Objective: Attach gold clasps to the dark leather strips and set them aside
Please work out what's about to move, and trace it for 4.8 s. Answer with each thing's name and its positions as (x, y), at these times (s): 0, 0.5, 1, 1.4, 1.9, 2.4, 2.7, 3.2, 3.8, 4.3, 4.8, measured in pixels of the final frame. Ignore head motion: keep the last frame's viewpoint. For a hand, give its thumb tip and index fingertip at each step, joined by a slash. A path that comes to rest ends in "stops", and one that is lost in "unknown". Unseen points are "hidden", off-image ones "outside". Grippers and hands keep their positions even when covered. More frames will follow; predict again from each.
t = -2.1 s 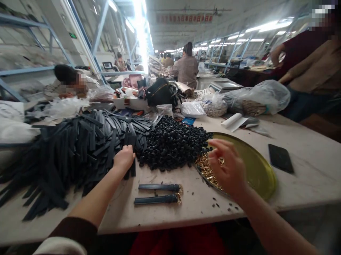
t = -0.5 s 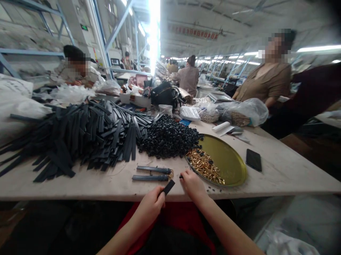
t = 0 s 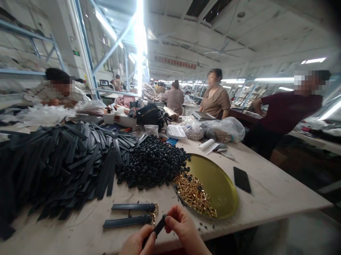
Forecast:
dark leather strip: (158, 227) outside outside (156, 240) (159, 238) (159, 231) (151, 229) (150, 227) (148, 231) outside outside
gold clasp: hidden hidden hidden hidden hidden (188, 196) (178, 209) (155, 239) (153, 240) outside outside
small black loop: (165, 218) outside outside hidden hidden hidden hidden hidden hidden hidden hidden
right hand: (166, 218)/(168, 221) outside outside (208, 189)/(204, 185) (199, 194)/(198, 193) (188, 196)/(187, 200) outside (153, 247)/(154, 222) (152, 243)/(153, 234) outside outside

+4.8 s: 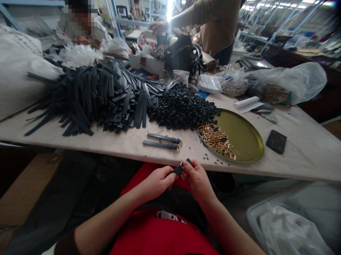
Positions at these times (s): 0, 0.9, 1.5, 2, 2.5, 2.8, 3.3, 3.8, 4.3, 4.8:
dark leather strip: (178, 170) (180, 158) (184, 170) (175, 158) (172, 136) (173, 142) (177, 158) (173, 168) (171, 161) (173, 162)
gold clasp: (182, 166) (175, 160) (176, 171) (169, 161) (174, 141) (173, 145) (172, 154) (172, 165) (183, 155) (181, 158)
small black loop: hidden hidden hidden hidden (184, 132) (178, 140) (178, 158) (176, 168) (175, 160) (174, 162)
left hand: (176, 174)/(175, 181) (177, 160)/(173, 167) (179, 174)/(174, 182) (178, 162)/(178, 165) (172, 137)/(172, 145) (173, 144)/(174, 151) (175, 161)/(180, 164) (174, 168)/(172, 164) (173, 164)/(174, 163) (174, 165)/(178, 160)
right hand: (185, 162)/(186, 166) (179, 159)/(181, 163) (179, 174)/(183, 175) (192, 143)/(190, 148) (184, 130)/(185, 134) (179, 135)/(177, 142) (180, 154)/(175, 158) (179, 163)/(176, 166) (177, 155)/(182, 159) (177, 159)/(176, 161)

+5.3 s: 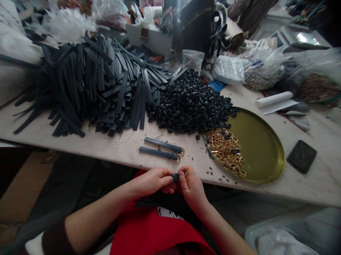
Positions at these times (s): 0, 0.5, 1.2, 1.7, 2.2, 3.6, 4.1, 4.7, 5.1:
dark leather strip: (175, 177) (177, 178) (166, 149) (158, 150) (156, 150) (154, 148) stops
dark leather strip: hidden hidden (137, 111) (137, 111) (139, 132) (152, 184) (170, 175) (169, 167) (178, 161)
small black loop: hidden hidden hidden hidden hidden (193, 135) (173, 179) hidden hidden
left hand: (174, 181)/(178, 183) (179, 181)/(176, 193) (160, 152)/(157, 152) (134, 125)/(130, 123) (113, 161)/(109, 169) (160, 166)/(167, 165) (166, 188)/(165, 198) (168, 178)/(172, 179) (178, 163)/(176, 170)
right hand: (180, 173)/(179, 174) (181, 176)/(179, 177) (169, 152)/(170, 152) (169, 148)/(170, 146) (167, 162)/(164, 158) (196, 139)/(194, 139) (173, 182)/(173, 175) (197, 164)/(196, 157) (227, 145)/(226, 146)

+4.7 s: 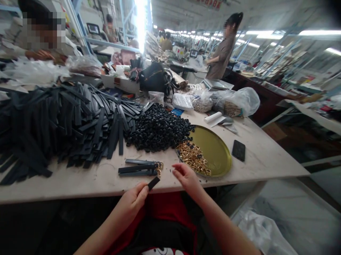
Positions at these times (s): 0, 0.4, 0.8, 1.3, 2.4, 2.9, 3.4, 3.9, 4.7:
dark leather strip: (152, 184) (159, 176) (157, 169) (151, 182) (152, 186) (160, 181) (158, 190) (154, 194) (156, 184)
gold clasp: hidden (192, 153) (161, 169) (153, 187) (152, 182) (149, 186) (147, 200) (143, 202) (143, 183)
left hand: (150, 188)/(155, 191) (158, 175)/(158, 183) (160, 170)/(160, 170) (151, 189)/(152, 190) (153, 185)/(155, 193) (152, 187)/(153, 194) (151, 203)/(150, 210) (147, 207)/(145, 216) (150, 185)/(144, 194)
right hand: (173, 172)/(172, 167) (193, 153)/(192, 155) (162, 167)/(160, 174) (154, 191)/(155, 193) (154, 180)/(154, 179) (154, 183)/(154, 186) (154, 196)/(154, 198) (147, 214)/(147, 203) (150, 182)/(151, 186)

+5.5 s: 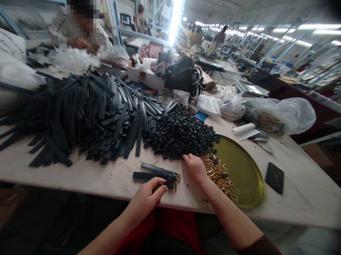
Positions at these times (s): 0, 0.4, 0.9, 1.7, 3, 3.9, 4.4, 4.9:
dark leather strip: (167, 183) (172, 186) (170, 195) (167, 193) (165, 248) (164, 211) (162, 185) (162, 184)
gold clasp: (170, 192) (175, 190) (174, 194) (157, 191) hidden (177, 208) (178, 190) (178, 188)
small black loop: (184, 157) (183, 176) (180, 196) (171, 193) hidden hidden hidden hidden
left hand: (166, 186)/(167, 187) (170, 193)/(168, 196) (168, 204)/(168, 206) (163, 196)/(162, 191) outside/(177, 241) (164, 219)/(161, 232) (165, 191)/(160, 199) (164, 187)/(160, 195)
right hand: (188, 161)/(183, 160) (184, 178)/(183, 178) (186, 200)/(181, 198) (181, 185)/(172, 189) (171, 247)/(170, 246) (170, 210)/(166, 209) (168, 186)/(164, 183) (168, 184)/(164, 180)

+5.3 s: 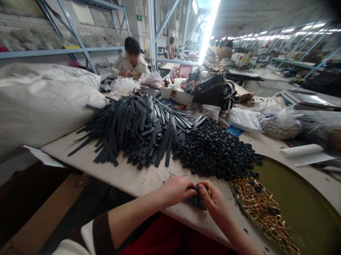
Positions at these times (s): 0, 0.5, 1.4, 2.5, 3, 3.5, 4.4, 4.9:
dark leather strip: (194, 190) (187, 182) (187, 179) stops
dark leather strip: hidden (152, 149) (180, 229) (216, 231) (206, 209) (207, 199) (208, 209) (199, 206)
gold clasp: (209, 192) (209, 189) (209, 185) (209, 185) (209, 185) (209, 185) hidden hidden
gold clasp: hidden hidden hidden hidden hidden (237, 181) (218, 227) (205, 218)
small black loop: hidden hidden (214, 174) (213, 237) hidden hidden hidden hidden
left hand: (195, 190)/(192, 190) (149, 144)/(147, 145) (195, 209)/(193, 188) (211, 242)/(210, 237) (204, 215)/(201, 227) (205, 202)/(203, 213) (215, 231)/(212, 223) (203, 219)/(201, 219)
right hand: (200, 185)/(197, 185) (204, 183)/(201, 181) (215, 176)/(215, 176) (219, 247)/(218, 239) (246, 196)/(240, 194) (241, 183)/(239, 186) (220, 241)/(222, 240) (212, 222)/(206, 220)

